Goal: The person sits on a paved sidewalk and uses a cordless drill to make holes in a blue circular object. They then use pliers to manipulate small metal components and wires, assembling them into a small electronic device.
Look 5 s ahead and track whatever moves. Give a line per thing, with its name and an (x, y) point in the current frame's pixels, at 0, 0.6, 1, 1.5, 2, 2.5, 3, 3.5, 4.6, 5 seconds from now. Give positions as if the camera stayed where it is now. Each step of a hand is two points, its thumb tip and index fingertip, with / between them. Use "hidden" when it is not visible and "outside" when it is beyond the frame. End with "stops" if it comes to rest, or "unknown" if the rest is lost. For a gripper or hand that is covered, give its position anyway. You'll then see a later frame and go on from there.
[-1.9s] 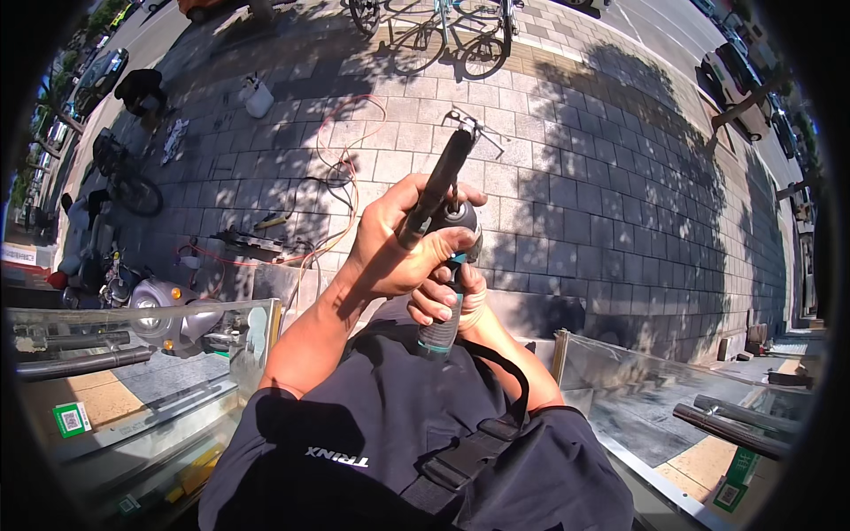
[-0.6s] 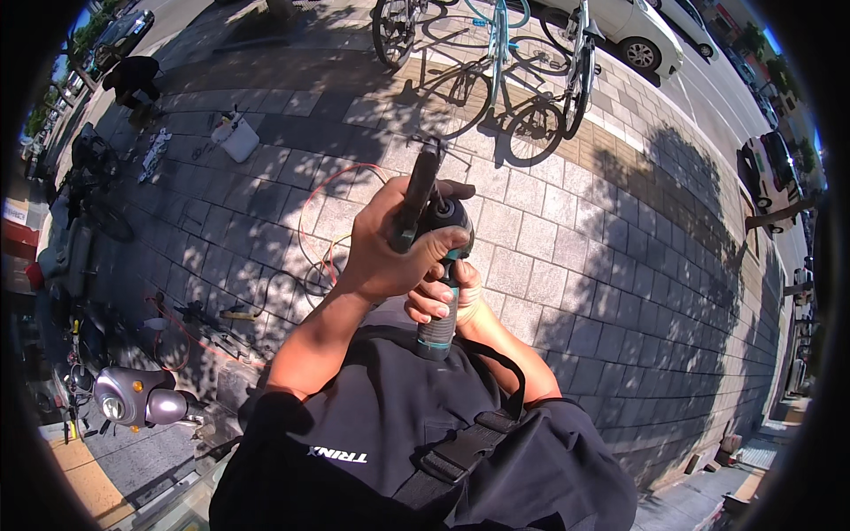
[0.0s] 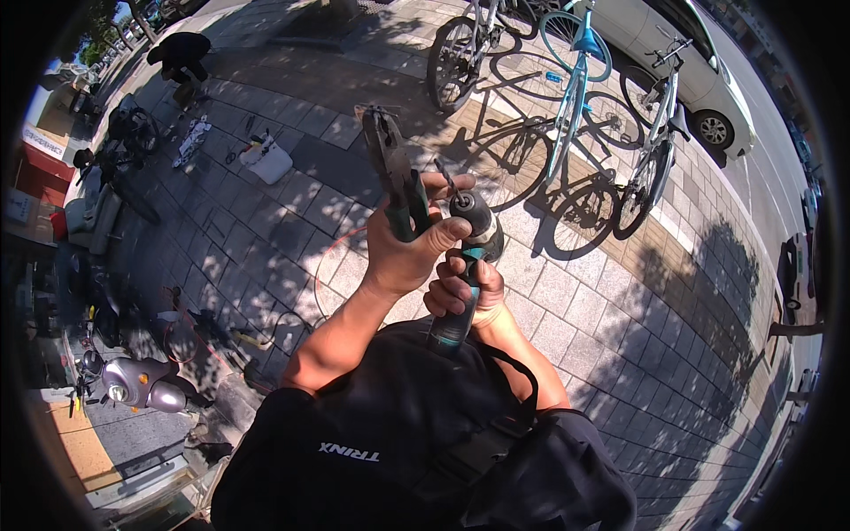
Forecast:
teal cordless drill: (467, 259) (448, 102) (388, 51) (326, 12) (288, 11) (254, 16) (228, 24) (211, 32) (181, 50) (169, 64)
green-handled pliers: (398, 173) (365, 65) (321, 61) (284, 12) (248, 18) (224, 24) (202, 37) (182, 52) (180, 78) (170, 76)
small metal clip: (379, 110) (344, 35) (290, 26) (252, 22) (229, 22) (210, 28) (189, 43) (170, 58) hidden hidden
left hand: (471, 226)/(455, 178) (386, 63)/(403, 80) (330, 53)/(343, 57) (281, 8)/(292, 9) (259, 10)/(264, 11) (233, 15)/(239, 16) (209, 29)/(213, 31) (187, 44)/(191, 45) (181, 73)/(185, 76) (167, 77)/(174, 73)
right hand: (488, 265)/(460, 269) (435, 127)/(430, 119) (386, 57)/(385, 43) (342, 22)/(333, 15) (299, 14)/(291, 13) (263, 17)/(257, 16) (233, 23)/(230, 24) (214, 30)/(210, 30) (181, 50)/(182, 51) (170, 64)/(170, 66)

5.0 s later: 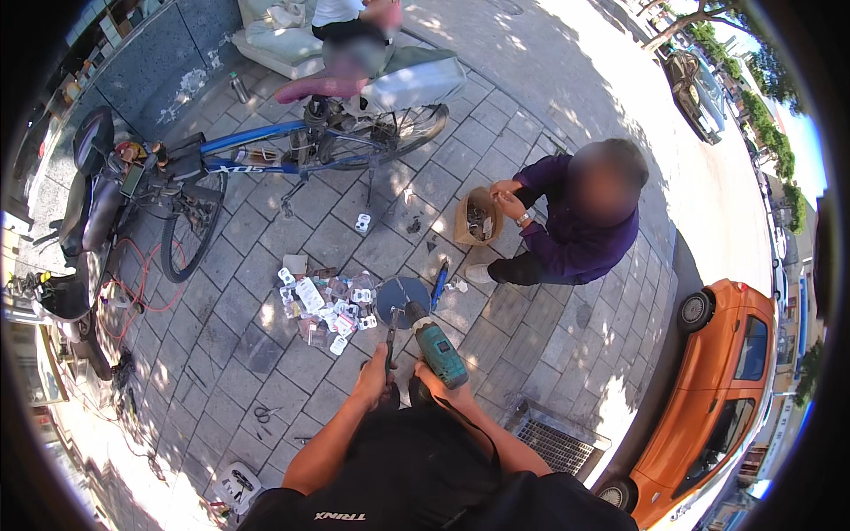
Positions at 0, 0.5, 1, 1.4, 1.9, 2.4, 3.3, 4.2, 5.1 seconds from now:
teal cordless drill: (437, 348) (438, 343) (463, 337) (487, 338) (456, 329) (435, 328) stops
green-handled pliers: (389, 352) (362, 347) (373, 354) (385, 359) (384, 354) (389, 350) (404, 354) stops
small metal clip: hidden hidden hidden hidden (386, 330) (390, 328) (401, 331) stops
left hand: (382, 345)/(393, 367) (356, 345)/(370, 355) (396, 373)/(380, 371) (402, 380)/(390, 375) (394, 365)/(389, 366) (399, 353)/(396, 360) (414, 358)/(410, 363) stops
right hand: (418, 369)/(420, 360) (417, 363)/(420, 351) (446, 357)/(446, 351) (470, 355)/(470, 352) (450, 345)/(452, 343) (436, 343)/(434, 337) stops

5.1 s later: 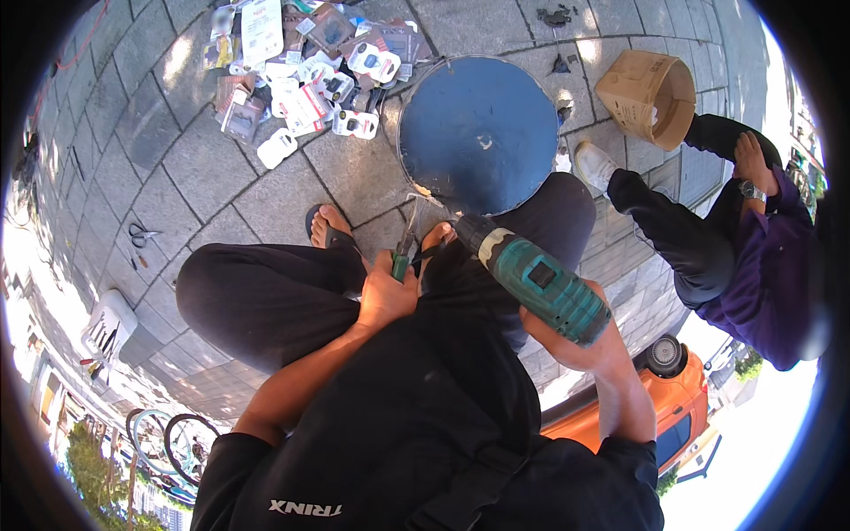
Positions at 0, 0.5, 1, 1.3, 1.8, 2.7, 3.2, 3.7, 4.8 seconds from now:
teal cordless drill: (537, 279) (550, 253) (525, 261) (527, 258) (520, 264) (515, 274) (507, 282) stops
right hand: (527, 324)/(529, 295) (548, 307)/(550, 281) (549, 297)/(557, 255) (558, 292)/(564, 249) (559, 295)/(558, 250) (571, 304)/(556, 253) (577, 303)/(557, 251) (574, 300)/(553, 251) (566, 301)/(549, 256)

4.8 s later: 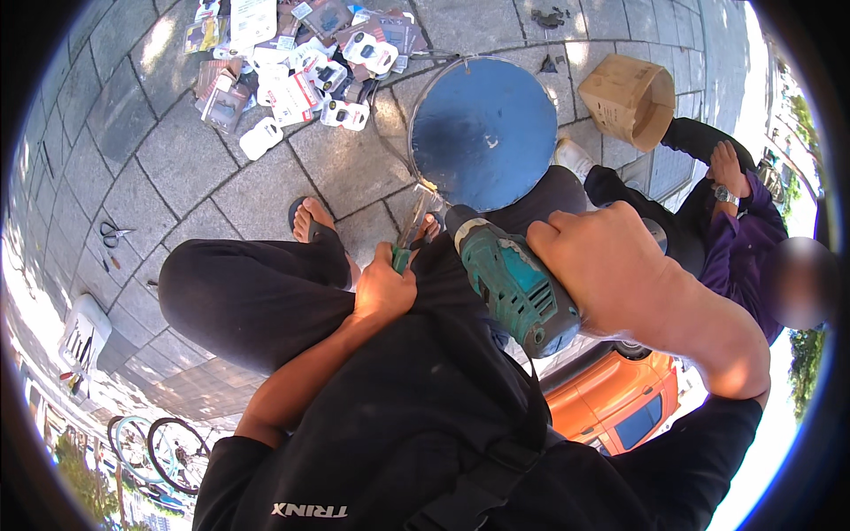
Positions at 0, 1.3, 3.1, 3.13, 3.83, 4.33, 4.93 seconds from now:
teal cordless drill: (511, 279) (505, 287) (499, 293) (499, 293) (498, 287) (544, 278) (503, 168)
green-handled pliers: (405, 244) (409, 246) (406, 245) (406, 245) (401, 233) (390, 225) (383, 227)
small metal clip: (426, 189) (430, 189) (427, 186) (426, 186) (419, 178) (409, 167) (397, 164)
right hand: (569, 294)/(556, 255) (562, 308)/(555, 262) (560, 301)/(551, 268) (560, 301)/(551, 269) (552, 304)/(546, 266) (562, 296)/(567, 262) (535, 184)/(538, 151)

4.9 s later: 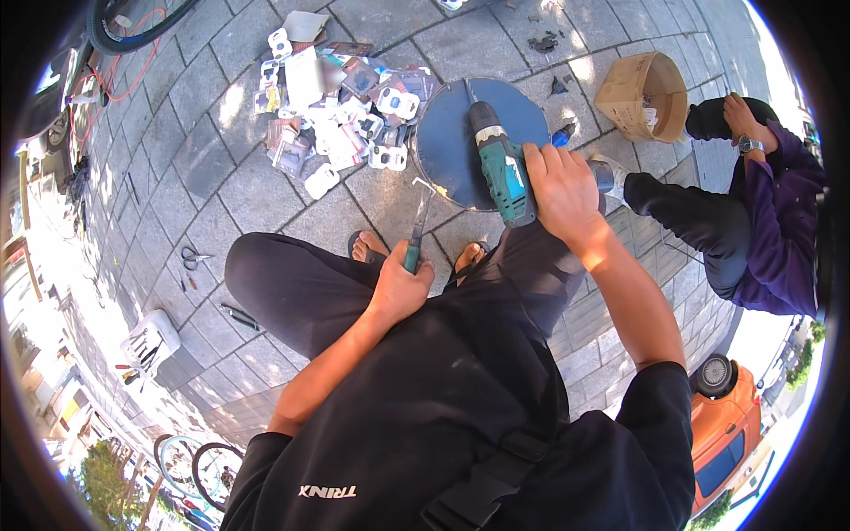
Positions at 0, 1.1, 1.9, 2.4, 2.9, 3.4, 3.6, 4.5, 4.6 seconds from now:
teal cordless drill: (503, 167) (486, 165) stops
green-handled pliers: (417, 239) (417, 235) (424, 250) (415, 240) (415, 265) (415, 253) (415, 252) (417, 241) (417, 240)
small metal clip: (424, 185) (432, 179) (446, 187) (432, 171) (458, 205) (457, 216) (458, 217) (462, 214) (464, 214)
left hand: (430, 263)/(422, 260) (441, 261)/(428, 259) (419, 293)/(413, 309) (400, 280)/(403, 303) (419, 275)/(415, 298) (412, 282)/(394, 263) (409, 279)/(387, 253) (406, 270)/(389, 260) (405, 269)/(389, 258)
right hand: (540, 180)/(532, 146) (523, 180)/(515, 149) (471, 181)/(436, 158) (422, 246)/(402, 234) (429, 242)/(411, 243) (425, 242)/(407, 243) (424, 239)/(408, 244) (541, 189)/(522, 145) (532, 187)/(512, 144)

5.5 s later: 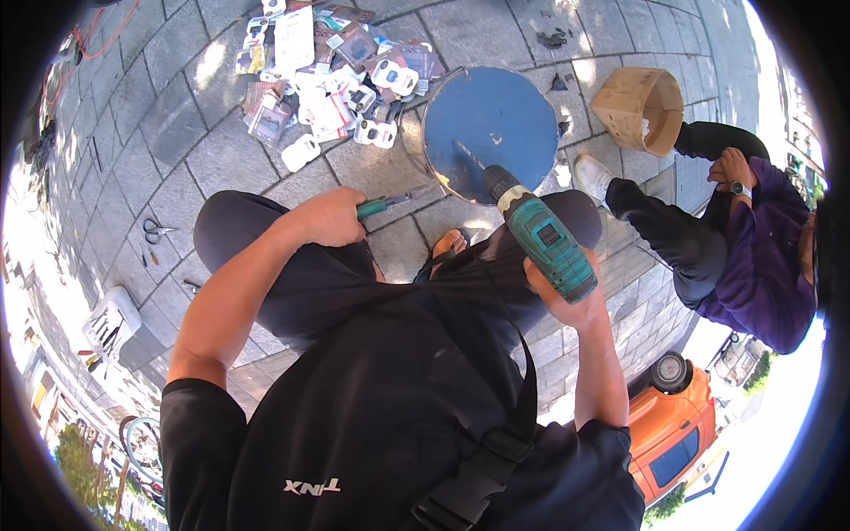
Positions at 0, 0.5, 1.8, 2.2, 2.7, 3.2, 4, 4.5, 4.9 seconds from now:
teal cordless drill: (542, 236) (524, 271) (527, 279) (551, 282) (554, 278) (550, 286) (551, 275) (548, 287) (531, 296)
green-handled pliers: (384, 203) (387, 201) (395, 211) (393, 209) (397, 220) (395, 208) (408, 226) (419, 223) (425, 212)
small metal clip: (436, 187) (445, 191) (451, 199) (452, 201) (451, 219) (453, 203) (465, 210) (469, 211) (477, 198)
left hand: (356, 232)/(355, 220) (355, 227)/(353, 212) (362, 233)/(363, 221) (363, 231)/(362, 218) (361, 238)/(365, 227) (369, 235)/(362, 221) (380, 254)/(375, 240) (387, 244)/(384, 231) (395, 231)/(393, 219)
right hand: (530, 272)/(533, 251) (520, 308)/(524, 273) (522, 318)/(527, 287) (536, 317)/(538, 304) (538, 311)/(540, 300) (535, 318)/(537, 306) (541, 312)/(545, 294) (540, 325)/(547, 298) (523, 327)/(535, 292)

